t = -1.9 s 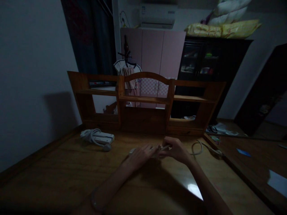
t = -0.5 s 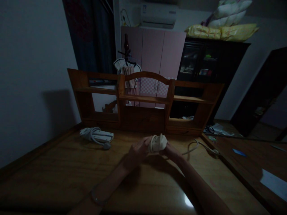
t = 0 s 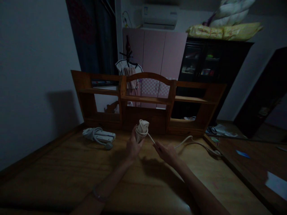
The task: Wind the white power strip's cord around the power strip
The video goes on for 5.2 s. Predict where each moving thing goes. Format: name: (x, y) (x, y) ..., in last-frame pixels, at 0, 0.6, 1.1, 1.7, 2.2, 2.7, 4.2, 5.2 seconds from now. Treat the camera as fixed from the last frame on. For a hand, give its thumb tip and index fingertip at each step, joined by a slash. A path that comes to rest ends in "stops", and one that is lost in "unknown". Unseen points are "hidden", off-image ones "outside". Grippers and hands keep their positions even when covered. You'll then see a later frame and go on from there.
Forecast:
white power strip with cord: (140, 133) (150, 140) (151, 140) (149, 140) (142, 139) (151, 151) (150, 142) (141, 135)
left hand: (144, 137)/(136, 125) (149, 146)/(149, 131) (151, 145)/(150, 130) (149, 144)/(149, 134) (140, 143)/(142, 130) (154, 154)/(162, 146) (150, 146)/(148, 134) (143, 139)/(137, 127)
right hand: (156, 147)/(156, 148) (153, 150)/(155, 152) (157, 145)/(157, 146) (155, 147)/(156, 149) (155, 151)/(155, 152) (164, 151)/(172, 150) (160, 143)/(161, 150) (154, 151)/(154, 152)

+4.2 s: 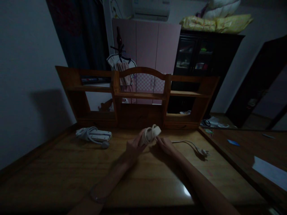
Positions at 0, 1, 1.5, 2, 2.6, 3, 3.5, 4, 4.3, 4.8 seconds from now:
white power strip with cord: (147, 138) (138, 131) (145, 141) (153, 152) (160, 161) (158, 158) (142, 135) (131, 127) (127, 127) (141, 145)
left hand: (148, 141)/(145, 130) (140, 136)/(133, 124) (144, 144)/(151, 133) (154, 152)/(158, 149) (160, 163)/(169, 158) (156, 159)/(164, 152) (144, 138)/(141, 128) (134, 133)/(127, 125) (131, 131)/(123, 124) (146, 145)/(151, 137)
right hand: (157, 138)/(158, 144) (151, 146)/(151, 147) (153, 150)/(159, 145) (158, 142)/(164, 148) (163, 135)/(169, 146) (165, 134)/(165, 141) (160, 137)/(158, 131) (155, 144)/(149, 141) (153, 146)/(148, 142) (154, 147)/(152, 140)

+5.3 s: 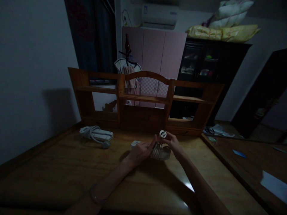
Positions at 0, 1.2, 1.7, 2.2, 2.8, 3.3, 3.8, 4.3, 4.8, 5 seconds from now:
white power strip with cord: (150, 150) (152, 150) (154, 145) (148, 148) (149, 151) (146, 149) (147, 147) (145, 146) stops
left hand: (150, 148)/(157, 138) (152, 152)/(159, 145) (154, 152)/(153, 138) (152, 144)/(151, 139) (151, 141)/(153, 140) (148, 139)/(149, 139) (150, 141)/(150, 137) (147, 139)/(146, 136) (145, 136)/(143, 134) (146, 137)/(143, 135)
right hand: (160, 140)/(160, 136) (159, 142)/(160, 141) (165, 132)/(157, 135) (158, 136)/(156, 134) (156, 139)/(157, 136) (155, 140)/(159, 138) (154, 142)/(159, 136) (158, 137)/(157, 137) (155, 140)/(154, 137) (157, 138)/(156, 134)

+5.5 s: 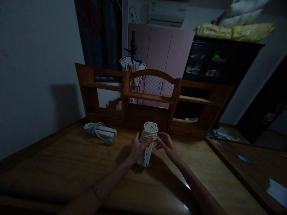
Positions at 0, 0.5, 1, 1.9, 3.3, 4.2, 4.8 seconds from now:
white power strip with cord: (147, 144) (150, 146) (151, 148) (153, 151) (152, 154) (151, 151) (151, 151)
left hand: (151, 138)/(147, 133) (154, 141)/(150, 135) (152, 138)/(152, 135) (150, 138)/(152, 137) (155, 144)/(153, 136) (153, 141)/(152, 138) (153, 141)/(152, 138)
right hand: (160, 140)/(159, 134) (157, 144)/(158, 138) (157, 144)/(160, 136) (159, 143)/(160, 136) (158, 145)/(158, 139) (158, 142)/(160, 134) (156, 142)/(156, 140)

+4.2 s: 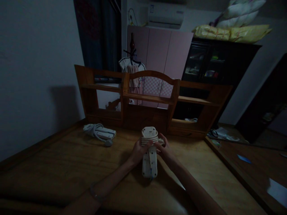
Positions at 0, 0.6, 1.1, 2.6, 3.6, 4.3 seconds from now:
white power strip with cord: (150, 152) (150, 152) (153, 151) (153, 151) (154, 151) (178, 148)
left hand: (151, 141)/(151, 138) (151, 141)/(151, 139) (155, 144)/(151, 137) (155, 147)/(151, 136) (152, 142)/(152, 138) (147, 143)/(149, 141)
right hand: (156, 142)/(159, 134) (155, 143)/(155, 141) (158, 141)/(156, 141) (157, 143)/(158, 138) (158, 142)/(158, 138) (181, 139)/(181, 140)

